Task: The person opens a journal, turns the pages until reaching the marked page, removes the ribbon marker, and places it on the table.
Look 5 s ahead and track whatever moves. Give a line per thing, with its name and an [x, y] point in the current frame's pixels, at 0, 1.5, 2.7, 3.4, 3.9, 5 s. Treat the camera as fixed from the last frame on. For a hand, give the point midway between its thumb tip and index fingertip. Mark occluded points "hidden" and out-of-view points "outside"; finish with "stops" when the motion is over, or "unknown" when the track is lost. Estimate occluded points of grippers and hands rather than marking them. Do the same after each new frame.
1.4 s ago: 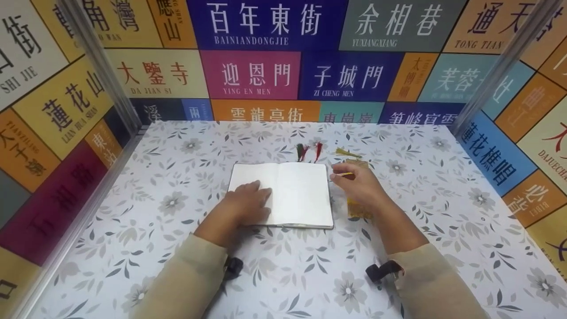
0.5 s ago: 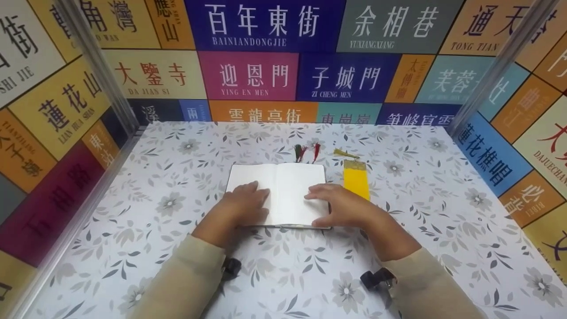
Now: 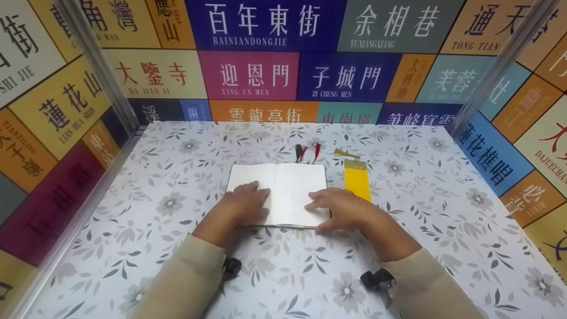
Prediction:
right hand: [318, 216] [324, 205] [318, 189] [315, 184] [311, 185] [311, 197]

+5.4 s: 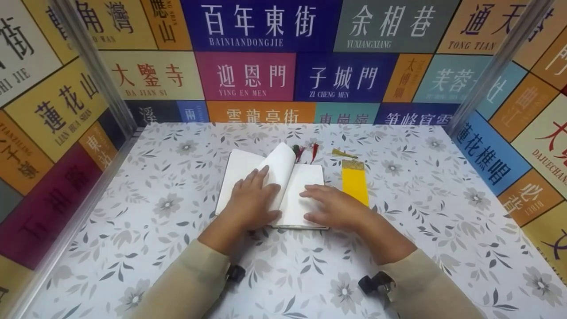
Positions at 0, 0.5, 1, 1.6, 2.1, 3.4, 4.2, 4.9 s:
right hand: [308, 201] [312, 213] [314, 216] [316, 215] [320, 214] [316, 193] [313, 187] [313, 179]

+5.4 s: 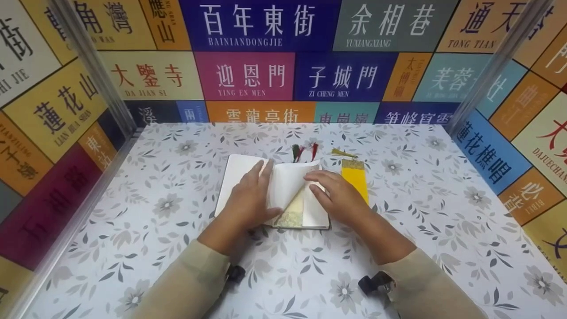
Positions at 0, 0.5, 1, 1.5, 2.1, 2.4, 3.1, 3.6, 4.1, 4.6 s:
cream bookmark with green tassel: [292, 208] [292, 208] [292, 208] [280, 198] [282, 197] [283, 197] [294, 197] [307, 196] [314, 195] [315, 193]
left hand: [283, 181] [284, 187] [281, 194] [278, 202] [271, 204] [277, 197] stops
right hand: [312, 178] [311, 180] [302, 176] [294, 177] [284, 179] [283, 181] [291, 183] [303, 182] [313, 182] [328, 173]

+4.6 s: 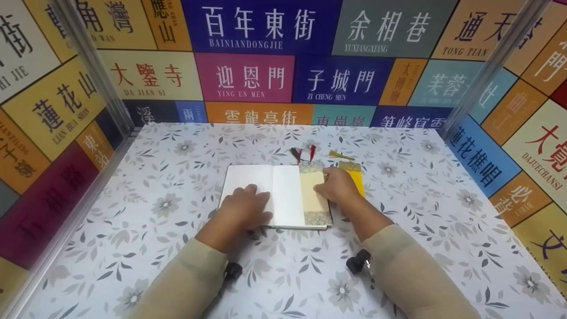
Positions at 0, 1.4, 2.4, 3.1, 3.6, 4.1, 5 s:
cream bookmark with green tassel: [315, 193] [372, 170] [382, 194] stops
right hand: [325, 175] [391, 150] [398, 178] [347, 171] [318, 183] [309, 210] [314, 216]

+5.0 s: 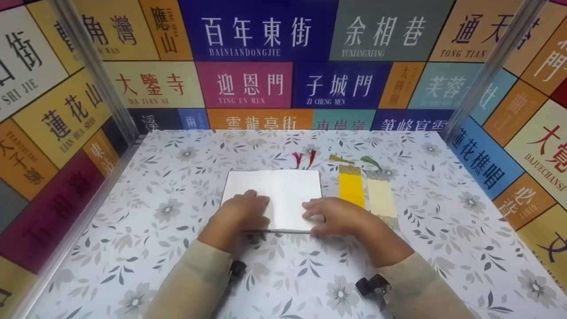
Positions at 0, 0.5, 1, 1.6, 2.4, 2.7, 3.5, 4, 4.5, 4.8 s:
left hand: [273, 207] [274, 207] [273, 207] [278, 201] [291, 200] [289, 196] [287, 186] [287, 187] [287, 195] [286, 193]
right hand: [313, 220] [317, 219] [315, 209] [314, 206] [310, 191] [309, 190] [309, 187] [306, 210] [309, 221] [309, 221]

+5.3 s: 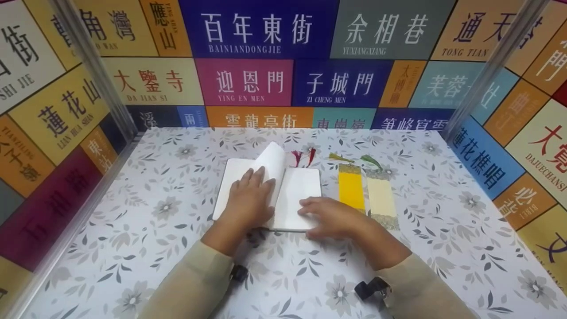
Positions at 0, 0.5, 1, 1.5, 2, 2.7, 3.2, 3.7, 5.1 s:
left hand: [279, 189] [273, 192] [273, 193] [274, 197] [274, 198] [277, 201] [284, 206] [283, 213] [285, 193]
right hand: [309, 220] [310, 219] [310, 218] [312, 219] [313, 217] [313, 210] [312, 207] [310, 199] [309, 186]

